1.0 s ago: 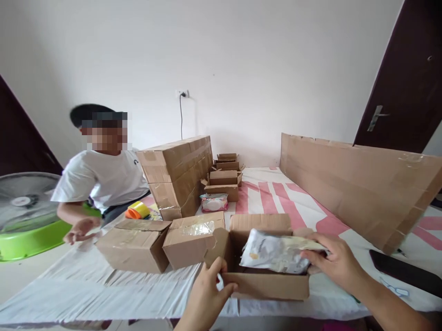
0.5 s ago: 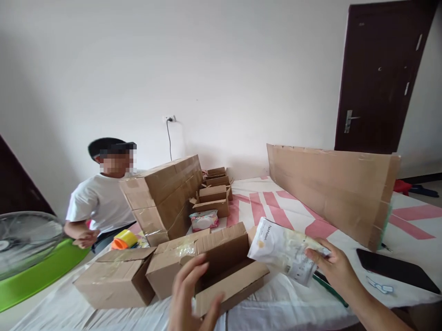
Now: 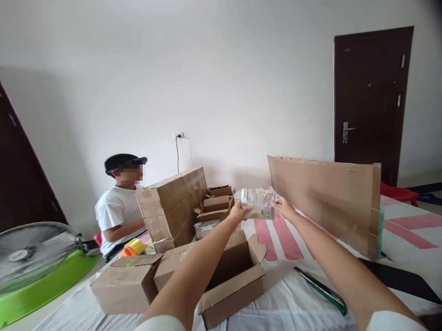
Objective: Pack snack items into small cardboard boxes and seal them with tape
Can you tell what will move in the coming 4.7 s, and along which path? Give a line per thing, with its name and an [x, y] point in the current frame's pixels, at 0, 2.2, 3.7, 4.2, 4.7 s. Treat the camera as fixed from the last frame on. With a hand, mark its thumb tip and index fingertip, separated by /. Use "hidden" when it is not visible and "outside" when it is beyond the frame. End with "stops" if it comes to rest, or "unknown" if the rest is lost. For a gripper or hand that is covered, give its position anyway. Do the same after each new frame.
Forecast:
white snack pouch: [258, 203] [232, 280] [196, 241] [200, 239] [211, 229]
left hand: [255, 207]/[249, 204] [221, 296]/[224, 283] [179, 305]/[184, 301] unknown

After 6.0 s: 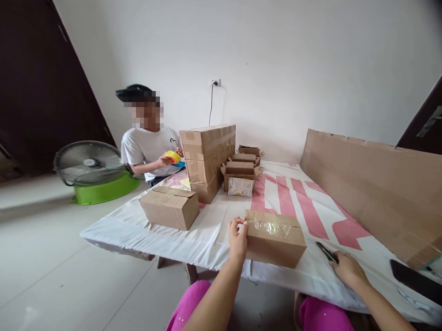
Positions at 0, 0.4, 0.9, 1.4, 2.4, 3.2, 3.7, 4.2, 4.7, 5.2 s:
small cardboard box with shiny tape: [274, 237] [267, 222] [269, 221] [272, 224] [276, 231] [277, 231] [277, 234] [272, 235] [280, 241] [280, 241]
green and black utility knife: [329, 255] [276, 209] [270, 206] [290, 214] [289, 217] [321, 241] [329, 229] [334, 269] stops
left hand: [244, 224]/[245, 224] [242, 220]/[244, 225] [242, 221]/[244, 225] [243, 222]/[244, 224] [246, 222]/[248, 226] [253, 226]/[256, 225] [253, 231]/[256, 239] [247, 223]/[245, 225] [250, 242]/[252, 228] [247, 228]/[248, 225]
right hand: [331, 259]/[332, 256] [287, 216]/[275, 206] [269, 212]/[258, 212] [292, 218]/[278, 217] [288, 222]/[277, 222] [327, 246]/[313, 233] [324, 230]/[322, 216] [323, 232]/[322, 229] [290, 265]/[277, 232] [285, 270]/[276, 234]

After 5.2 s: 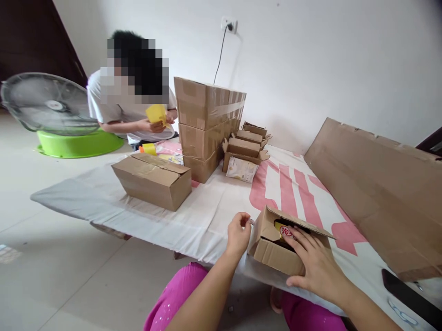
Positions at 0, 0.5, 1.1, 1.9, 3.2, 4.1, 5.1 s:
small cardboard box with shiny tape: [287, 244] [294, 243] [294, 243] [297, 247] [294, 256] [285, 239] [237, 180]
yellow snack carton: [285, 231] [285, 231] [285, 231] [285, 231] [283, 247] [343, 232] [307, 260]
small white sticker: [251, 222] [270, 243] [315, 295] [411, 316] hidden hidden hidden
left hand: [249, 222]/[251, 218] [270, 260]/[280, 260] [295, 297]/[317, 305] [278, 251]/[279, 256] [265, 253]/[259, 229] [252, 231]/[246, 234] [210, 170]/[210, 170]
right hand: [288, 277]/[284, 235] [314, 266]/[312, 270] [325, 306]/[319, 305] [413, 313]/[430, 324] [290, 255]/[282, 236] [344, 248]/[350, 236] [321, 278]/[327, 261]

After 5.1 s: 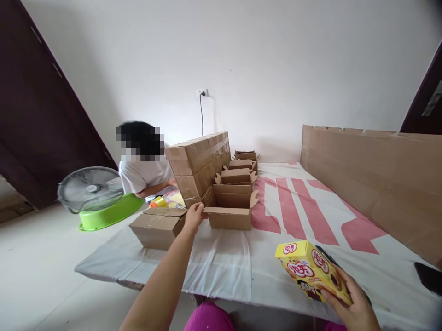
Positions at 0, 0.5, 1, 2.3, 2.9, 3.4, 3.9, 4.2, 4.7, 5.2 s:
small cardboard box with shiny tape: [230, 208] [234, 193] stops
small taped cardboard box: [159, 228] [159, 228] [159, 228] [159, 228] [159, 228] [207, 239] [277, 254] [274, 253] [270, 258] [269, 259]
green and black utility knife: [348, 283] [348, 283] [348, 283] [348, 283] [348, 283] [348, 283] [348, 283] [329, 265] [327, 247] [258, 235]
yellow snack carton: [312, 271] [301, 259] [289, 193] [228, 212] stops
left hand: [202, 206]/[203, 206] [282, 264]/[275, 237] [282, 201]/[275, 191] [234, 225]/[228, 218] [221, 239]/[225, 230] [201, 233]/[197, 224] [268, 257]/[255, 237] [259, 259]/[250, 242] [257, 259]/[252, 244] [256, 258]/[251, 243]
right hand: [325, 287]/[331, 266] [320, 269]/[325, 250] [306, 220]/[313, 212] [287, 266]/[284, 262] [286, 267]/[285, 265] [283, 267]/[283, 265] [304, 260]/[302, 251] [329, 267]/[331, 260] [322, 239]/[322, 228] [266, 234]/[253, 232]

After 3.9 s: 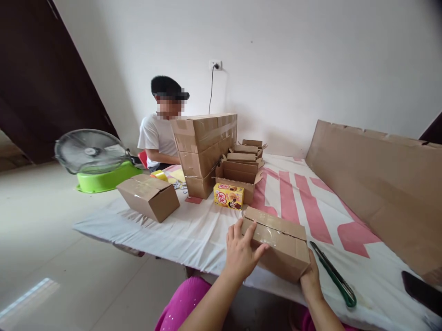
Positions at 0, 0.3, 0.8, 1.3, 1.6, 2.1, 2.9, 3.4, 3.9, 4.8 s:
small taped cardboard box: [275, 244] [273, 243] [270, 247] [269, 248] [271, 245] [271, 245] [283, 251] stops
green and black utility knife: [334, 275] [320, 260] [323, 246] [258, 224] [316, 236] [337, 259] hidden hidden hidden hidden
left hand: [266, 245]/[255, 225] [257, 246]/[251, 228] [255, 246]/[252, 231] [254, 244]/[251, 230] [254, 244]/[252, 230] [249, 240]/[247, 228] [239, 235]/[237, 230] [250, 246]/[252, 230] [250, 245]/[250, 232] [245, 231]/[245, 233]
right hand: [299, 253]/[297, 244] [321, 263]/[323, 256] [321, 236]/[323, 226] [268, 224]/[255, 219] [313, 236]/[293, 234] [339, 260]/[331, 243] [307, 278]/[303, 259] [307, 274]/[307, 264] stops

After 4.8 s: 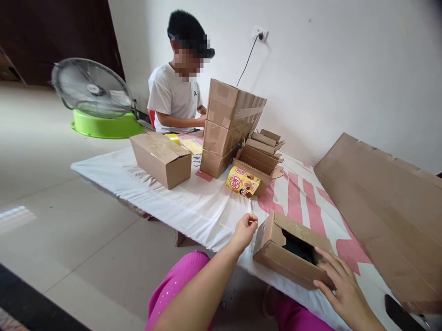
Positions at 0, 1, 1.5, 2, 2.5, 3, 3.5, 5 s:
small taped cardboard box: [294, 251] [303, 254] [312, 255] [310, 256] [304, 253] [303, 254] [302, 249] [281, 232]
blue and white printed snack bag: [300, 248] [300, 248] [300, 248] [300, 248] [300, 248] [300, 248] [300, 248] [323, 239]
small white sticker: hidden [266, 232] [373, 310] outside hidden hidden hidden hidden
left hand: [261, 222]/[259, 224] [263, 232]/[260, 236] [287, 271]/[293, 276] [281, 253]/[283, 253] [274, 252]/[287, 246] [271, 253]/[284, 244] [267, 248]/[283, 243] [239, 223]/[246, 223]
right hand: [316, 280]/[316, 270] [318, 289]/[322, 261] [361, 291]/[357, 296] outside [392, 292]/[390, 289] [304, 259]/[309, 246] [331, 255]/[335, 248] [356, 240]/[351, 242]

